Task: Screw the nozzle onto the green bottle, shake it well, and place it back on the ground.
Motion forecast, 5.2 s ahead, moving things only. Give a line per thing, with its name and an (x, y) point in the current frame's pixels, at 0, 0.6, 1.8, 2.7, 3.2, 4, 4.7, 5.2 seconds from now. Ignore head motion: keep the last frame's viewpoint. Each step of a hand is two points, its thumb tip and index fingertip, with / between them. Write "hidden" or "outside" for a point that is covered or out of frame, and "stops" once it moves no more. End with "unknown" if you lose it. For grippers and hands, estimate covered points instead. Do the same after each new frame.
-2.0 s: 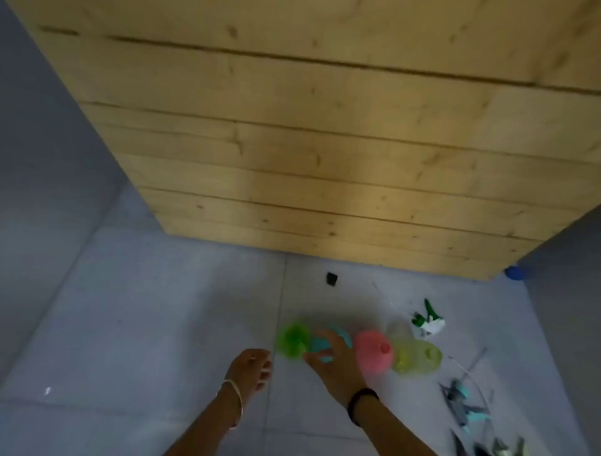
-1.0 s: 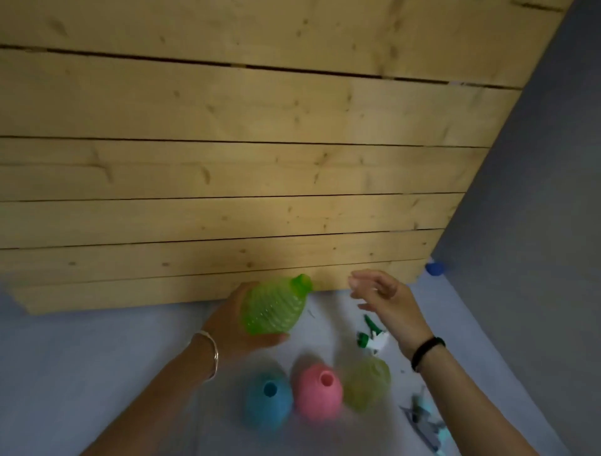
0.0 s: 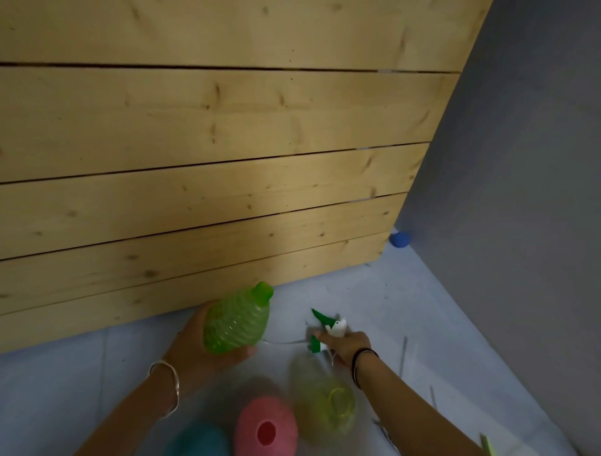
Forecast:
green ribbed bottle: (237, 321) (193, 271) hidden hidden hidden hidden hidden hidden
white and green spray nozzle: (330, 330) (413, 252) hidden hidden hidden hidden hidden hidden
left hand: (252, 351)/(248, 311) (223, 317)/(166, 265) unknown
right hand: (314, 332)/(330, 334) (403, 244)/(391, 238) unknown

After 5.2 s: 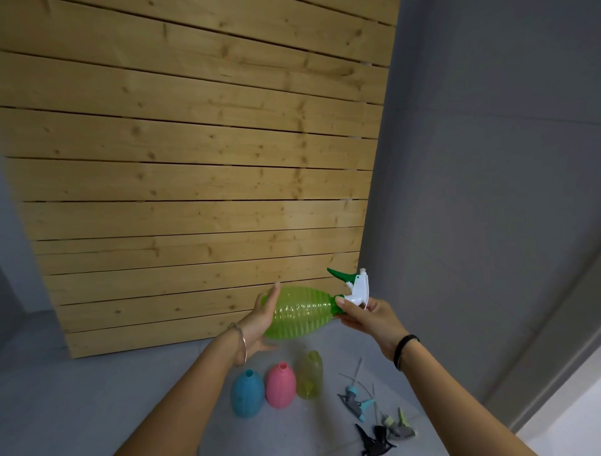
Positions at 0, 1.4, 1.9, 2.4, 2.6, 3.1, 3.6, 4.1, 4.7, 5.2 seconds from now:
green ribbed bottle: (298, 312) (292, 309) (293, 302) (259, 301) (239, 300) (208, 349) (213, 402) (213, 403) (214, 406) (218, 411)
white and green spray nozzle: (355, 288) (352, 287) (351, 276) (302, 266) (271, 262) (219, 321) (210, 377) (212, 376) (212, 377) (213, 373)
left hand: (282, 282)/(281, 292) (280, 282)/(283, 299) (276, 276)/(276, 286) (235, 277)/(251, 291) (211, 281)/(234, 299) (168, 330)/(171, 352) (172, 353)/(180, 371) (180, 359)/(183, 376) (198, 364)/(190, 382) (209, 360)/(204, 375)
right hand: (336, 300)/(335, 302) (325, 296)/(329, 303) (326, 285)/(330, 296) (295, 264)/(290, 279) (275, 251)/(264, 256) (215, 311)/(213, 325) (204, 367)/(209, 377) (205, 366)/(210, 378) (205, 364)/(218, 379) (246, 383)/(247, 373)

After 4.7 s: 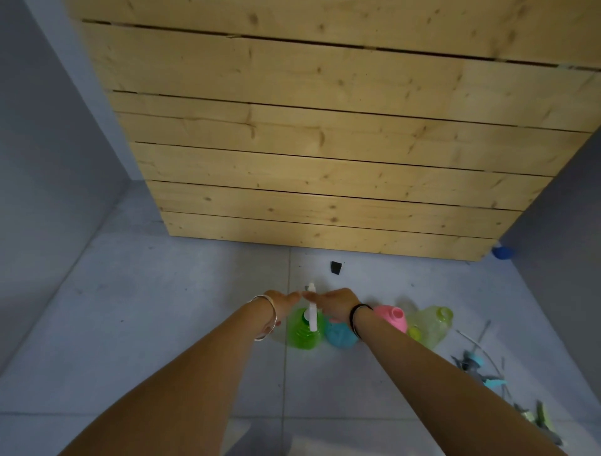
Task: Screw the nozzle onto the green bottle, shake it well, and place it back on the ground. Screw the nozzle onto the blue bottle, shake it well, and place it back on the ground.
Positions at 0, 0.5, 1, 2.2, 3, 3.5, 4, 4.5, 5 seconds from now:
blue bottle: (340, 332) (342, 329) (370, 393) (451, 378) (478, 329) (528, 304) (480, 320) (562, 349) outside
gray and blue spray nozzle: (477, 369) (477, 369) (477, 369) (478, 377) (526, 338) outside outside outside outside
left hand: (297, 290)/(284, 303) (310, 288)/(301, 300) (352, 322)/(342, 307) (477, 422)/(447, 360) (494, 369)/(465, 312) (547, 379)/(506, 272) (492, 399)/(458, 287) (581, 446)/(549, 305) (598, 285)/(583, 323)
right hand: (304, 290)/(316, 307) (349, 322)/(349, 309) (370, 370)/(372, 342) (479, 385)/(487, 386) (533, 345)/(540, 343) outside outside outside outside

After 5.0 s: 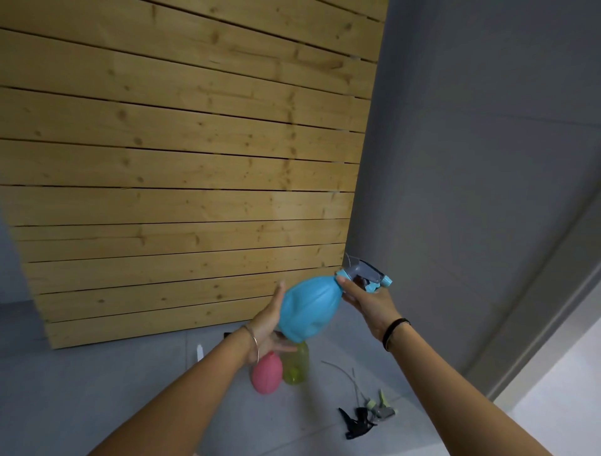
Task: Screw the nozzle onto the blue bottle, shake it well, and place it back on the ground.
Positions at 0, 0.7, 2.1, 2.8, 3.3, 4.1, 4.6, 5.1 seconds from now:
blue bottle: (309, 308) (312, 301) (311, 299) (300, 308) (265, 300) (233, 340) (235, 381) (235, 386)
gray and blue spray nozzle: (364, 275) (371, 281) (368, 273) (341, 253) (294, 254) (246, 302) (236, 350) (235, 353)
left hand: (286, 281)/(305, 302) (299, 276)/(309, 296) (308, 287)/(297, 289) (295, 303)/(307, 306) (269, 307)/(256, 284) (199, 320)/(177, 323) (212, 356)/(203, 366) (206, 359)/(201, 367)
right hand: (339, 279)/(339, 274) (345, 278)/(341, 278) (344, 269)/(337, 270) (323, 261)/(313, 257) (310, 241)/(306, 250) (243, 302)/(243, 304) (236, 355)/(236, 351) (231, 357)/(237, 352)

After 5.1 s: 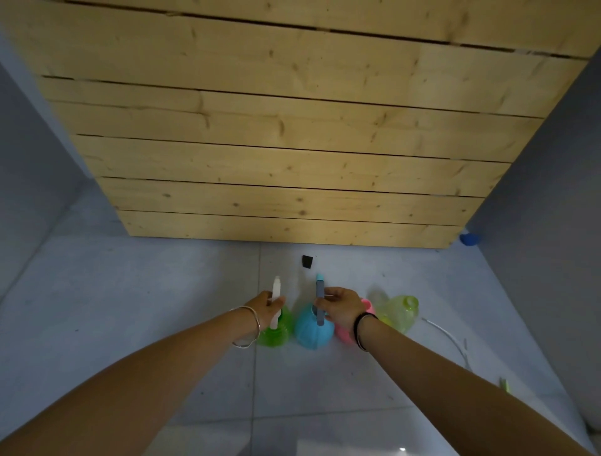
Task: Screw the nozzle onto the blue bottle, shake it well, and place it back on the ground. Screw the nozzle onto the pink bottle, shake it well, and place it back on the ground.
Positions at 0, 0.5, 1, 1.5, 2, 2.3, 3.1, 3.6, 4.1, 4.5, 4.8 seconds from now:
pink bottle: (349, 329) (349, 329) (356, 321) (435, 339) (440, 385) (432, 386) (424, 372) (469, 307) (424, 325) (435, 339) (492, 351)
black spray nozzle: (463, 416) (463, 416) (463, 416) (463, 416) (463, 416) (463, 416) (489, 406) outside outside outside outside
left hand: (282, 296)/(275, 300) (287, 280)/(268, 275) (305, 269)/(284, 251) (434, 365)/(415, 296) (460, 427)/(432, 362) (453, 424)/(423, 365) (441, 402)/(410, 348) (498, 354)/(445, 278) (463, 415)/(394, 295) (466, 421)/(407, 295) (526, 428)/(466, 299)
right hand: (315, 304)/(322, 294) (353, 291)/(356, 284) (361, 303)/(365, 300) (481, 326)/(473, 317) (514, 405)/(509, 406) (481, 416)/(478, 427) (490, 404)/(486, 405) outside outside outside outside

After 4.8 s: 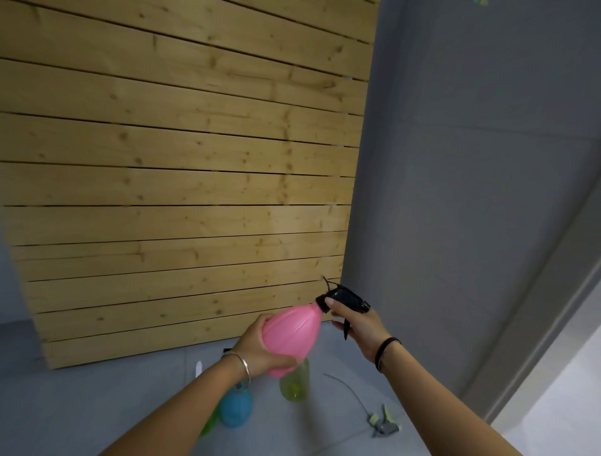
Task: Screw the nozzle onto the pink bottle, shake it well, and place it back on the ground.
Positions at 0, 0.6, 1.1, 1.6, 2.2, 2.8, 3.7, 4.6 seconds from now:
pink bottle: (291, 337) (307, 318) (306, 320) (306, 316) (307, 328) (309, 307) (295, 319) (273, 340)
black spray nozzle: (343, 300) (366, 290) (363, 291) (365, 290) (359, 290) (367, 283) (338, 265) (289, 297)
left hand: (301, 361)/(282, 319) (288, 300)/(290, 313) (291, 296)/(303, 314) (302, 307)/(294, 304) (291, 305)/(298, 326) (305, 300)/(302, 302) (282, 305)/(302, 318) (262, 326)/(248, 314)
right hand: (325, 303)/(328, 296) (337, 292)/(336, 291) (337, 291)/(332, 293) (336, 290)/(333, 291) (331, 294)/(329, 292) (339, 280)/(333, 281) (317, 276)/(306, 271) (282, 284)/(279, 289)

